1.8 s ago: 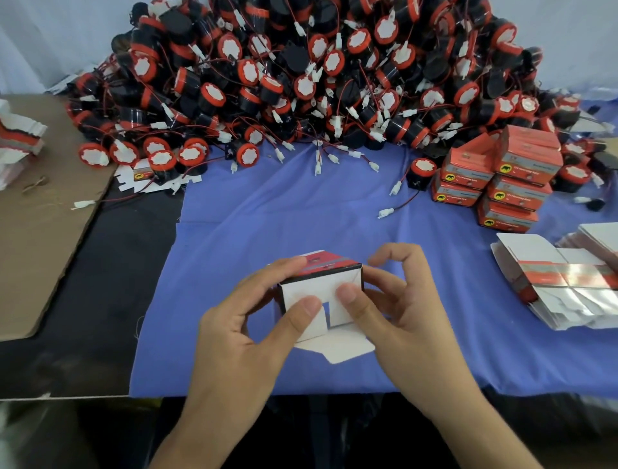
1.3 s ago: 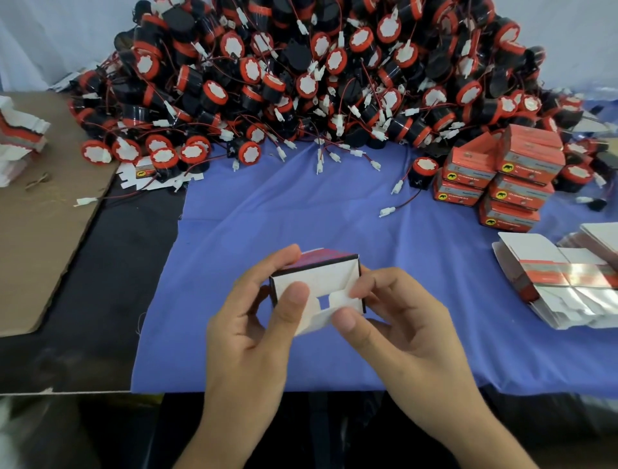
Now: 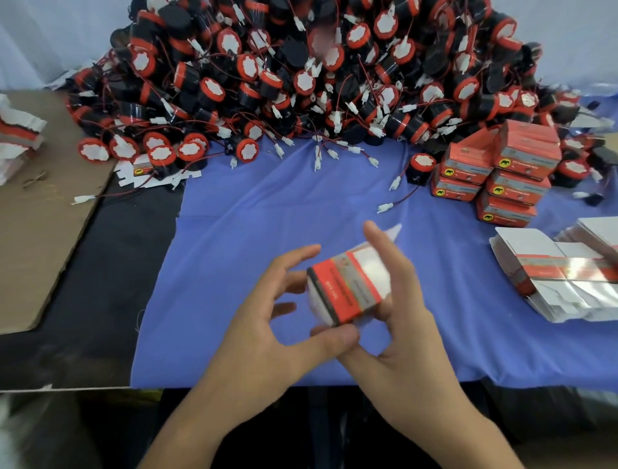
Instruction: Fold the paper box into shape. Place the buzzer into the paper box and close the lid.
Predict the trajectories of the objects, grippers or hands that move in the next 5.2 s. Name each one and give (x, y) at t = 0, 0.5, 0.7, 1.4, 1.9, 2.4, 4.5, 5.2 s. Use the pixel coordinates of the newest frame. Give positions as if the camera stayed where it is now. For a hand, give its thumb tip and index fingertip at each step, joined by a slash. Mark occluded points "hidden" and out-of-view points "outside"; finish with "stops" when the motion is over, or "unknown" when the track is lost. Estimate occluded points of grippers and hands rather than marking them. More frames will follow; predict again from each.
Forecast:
red paper box: (351, 280) (334, 279) (335, 292) (336, 310) hidden hidden (328, 284) (325, 288)
red and black buzzer: (245, 150) (245, 150) (245, 150) (245, 150) (244, 139) (252, 134) hidden (304, 303)
left hand: (350, 329)/(325, 256) (325, 318)/(316, 277) (326, 328)/(319, 277) (256, 223)/(252, 193) (247, 156)/(247, 143) (264, 140)/(241, 130) (298, 333)/(314, 292) (294, 320)/(286, 315)
right hand: (320, 329)/(363, 228) (336, 320)/(350, 279) (333, 327)/(349, 293) (329, 199)/(317, 196) (253, 159)/(248, 133) (279, 168)/(265, 148) (302, 291)/(309, 296) (309, 300)/(307, 310)

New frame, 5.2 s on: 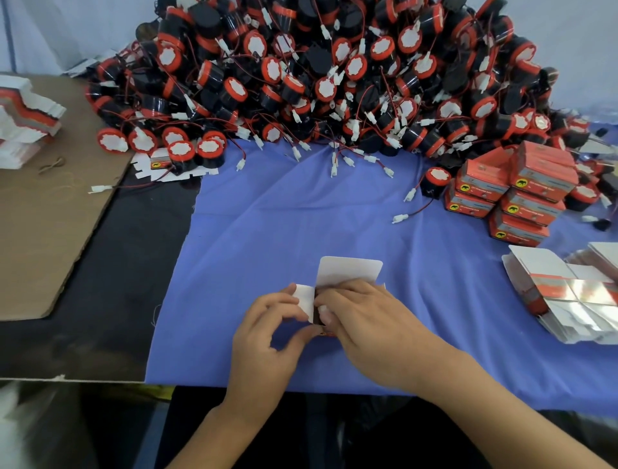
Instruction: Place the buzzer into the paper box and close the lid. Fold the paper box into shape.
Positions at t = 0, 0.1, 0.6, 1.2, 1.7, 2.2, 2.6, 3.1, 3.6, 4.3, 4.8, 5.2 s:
red paper box: (340, 295) (338, 295) (338, 296) (347, 305) (341, 314) (342, 318) (341, 318) (338, 318) (344, 319) (455, 217) (469, 208) (472, 211)
red and black buzzer: (324, 309) (323, 311) (334, 311) (346, 312) hidden hidden hidden hidden hidden hidden hidden hidden
left hand: (312, 326)/(306, 320) (312, 327)/(305, 321) (310, 325)/(302, 306) (321, 328)/(329, 311) (322, 316)/(317, 264) (336, 338)/(337, 301) (333, 319)/(336, 301) (326, 335)/(327, 317) (332, 331)/(334, 315) (439, 232)/(444, 208) (461, 218)/(470, 202) (551, 299)/(540, 286)
right hand: (329, 307)/(325, 317) (329, 310)/(318, 314) (319, 310)/(312, 318) (391, 302)/(398, 281) (361, 310)/(360, 291) (362, 333)/(352, 304) (366, 321)/(352, 301) (365, 339)/(352, 310) (371, 354)/(375, 301) (464, 242)/(471, 214) (464, 233)/(486, 210) (558, 307)/(574, 289)

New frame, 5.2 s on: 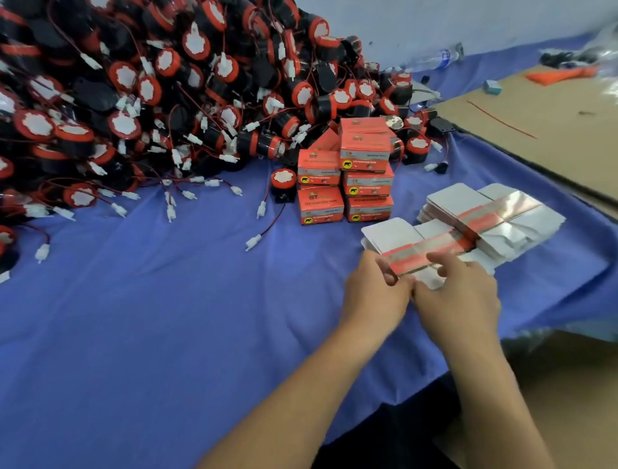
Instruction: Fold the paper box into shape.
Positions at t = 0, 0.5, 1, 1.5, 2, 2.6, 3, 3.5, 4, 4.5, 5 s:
red paper box: (425, 251) (439, 239) (325, 272) (158, 397) (190, 417) outside outside outside (99, 463) outside outside
left hand: (408, 277)/(394, 269) (409, 277)/(398, 264) (279, 308)/(277, 282) (74, 419)/(91, 385) outside/(87, 420) outside outside outside outside/(20, 442) outside outside
right hand: (416, 282)/(426, 256) (424, 281)/(446, 250) (323, 324)/(331, 256) outside/(151, 398) (163, 384)/(166, 418) (142, 468)/(120, 423) (165, 423)/(121, 419) (173, 435)/(135, 441) outside/(96, 426) outside outside/(86, 450)

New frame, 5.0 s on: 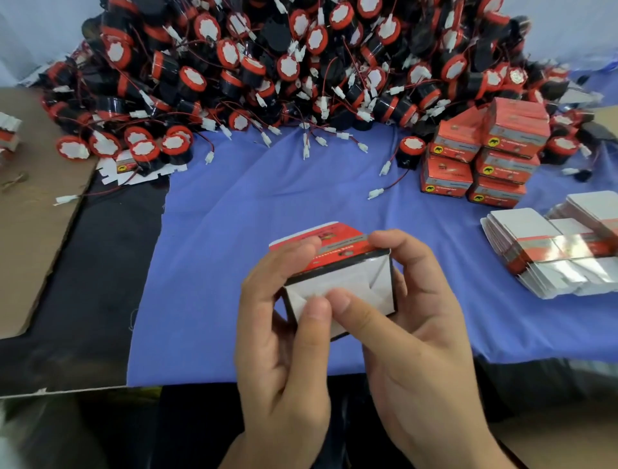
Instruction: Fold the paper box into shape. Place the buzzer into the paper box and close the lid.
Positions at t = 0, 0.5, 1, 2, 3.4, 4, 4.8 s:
red paper box: (335, 278) (348, 281) (356, 279) (319, 289) hidden (320, 283) (320, 283)
red and black buzzer: (252, 72) (252, 72) (252, 72) (252, 72) (258, 66) (278, 125) (283, 153)
left hand: (315, 299)/(312, 246) (310, 301)/(314, 262) (321, 301)/(309, 234) (314, 327)/(291, 281) (265, 78)/(254, 68) (274, 143)/(272, 142) (297, 147)/(285, 146)
right hand: (331, 306)/(360, 244) (329, 317)/(410, 232) (324, 294)/(381, 206) (326, 334)/(347, 273) (269, 89)/(267, 70) (307, 168)/(301, 146) (304, 158)/(297, 142)

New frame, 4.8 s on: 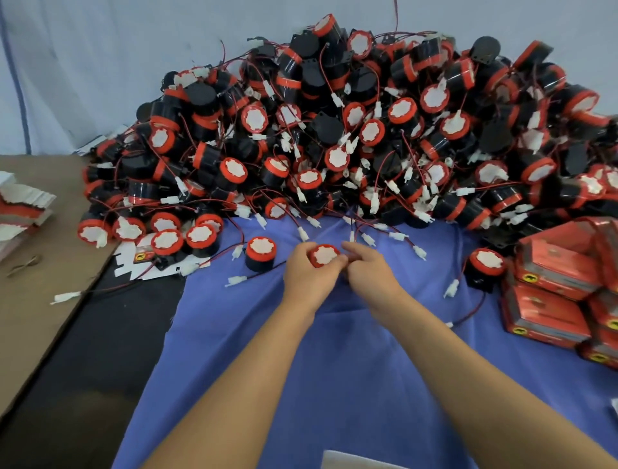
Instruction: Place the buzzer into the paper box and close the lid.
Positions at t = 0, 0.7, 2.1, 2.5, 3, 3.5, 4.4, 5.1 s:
red paper box: (359, 461) (359, 461) (364, 439) (365, 437) (366, 447) (358, 444) (363, 446) (372, 444)
red and black buzzer: (323, 258) (379, 453) outside outside outside outside outside outside
left hand: (342, 256)/(327, 251) outside/(418, 439) outside outside outside outside outside outside
right hand: (349, 269)/(341, 245) (481, 348)/(464, 351) outside outside outside outside outside outside

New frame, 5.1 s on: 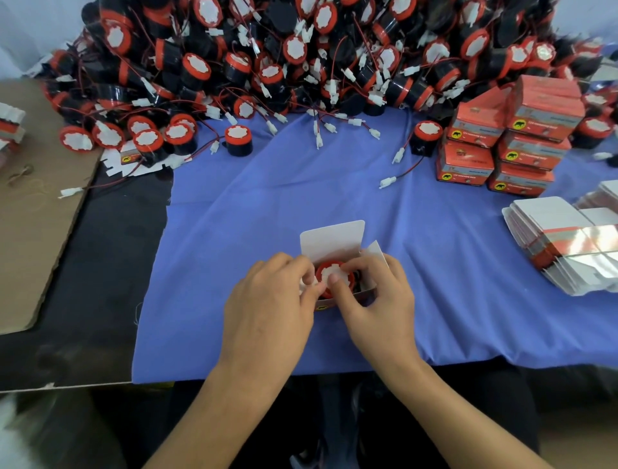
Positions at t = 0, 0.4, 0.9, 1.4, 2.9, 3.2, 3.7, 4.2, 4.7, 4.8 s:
red paper box: (337, 266) (336, 264) (335, 262) (336, 266) (337, 283) (338, 285) (335, 285) (334, 286) (396, 215) (425, 187)
left hand: (323, 277)/(309, 285) (313, 268)/(309, 273) (315, 275)/(316, 284) (316, 294)/(299, 255) (314, 303)/(323, 269) (325, 308)/(321, 269) (318, 304)/(329, 275) (324, 310)/(325, 280) (373, 229)/(372, 211) (399, 204)/(404, 180)
right hand: (334, 277)/(343, 273) (324, 285)/(340, 266) (328, 283)/(341, 267) (336, 277)/(342, 263) (351, 306)/(347, 264) (351, 301)/(345, 265) (353, 298)/(340, 269) (362, 316)/(342, 271) (415, 253)/(423, 218) (436, 226)/(437, 188)

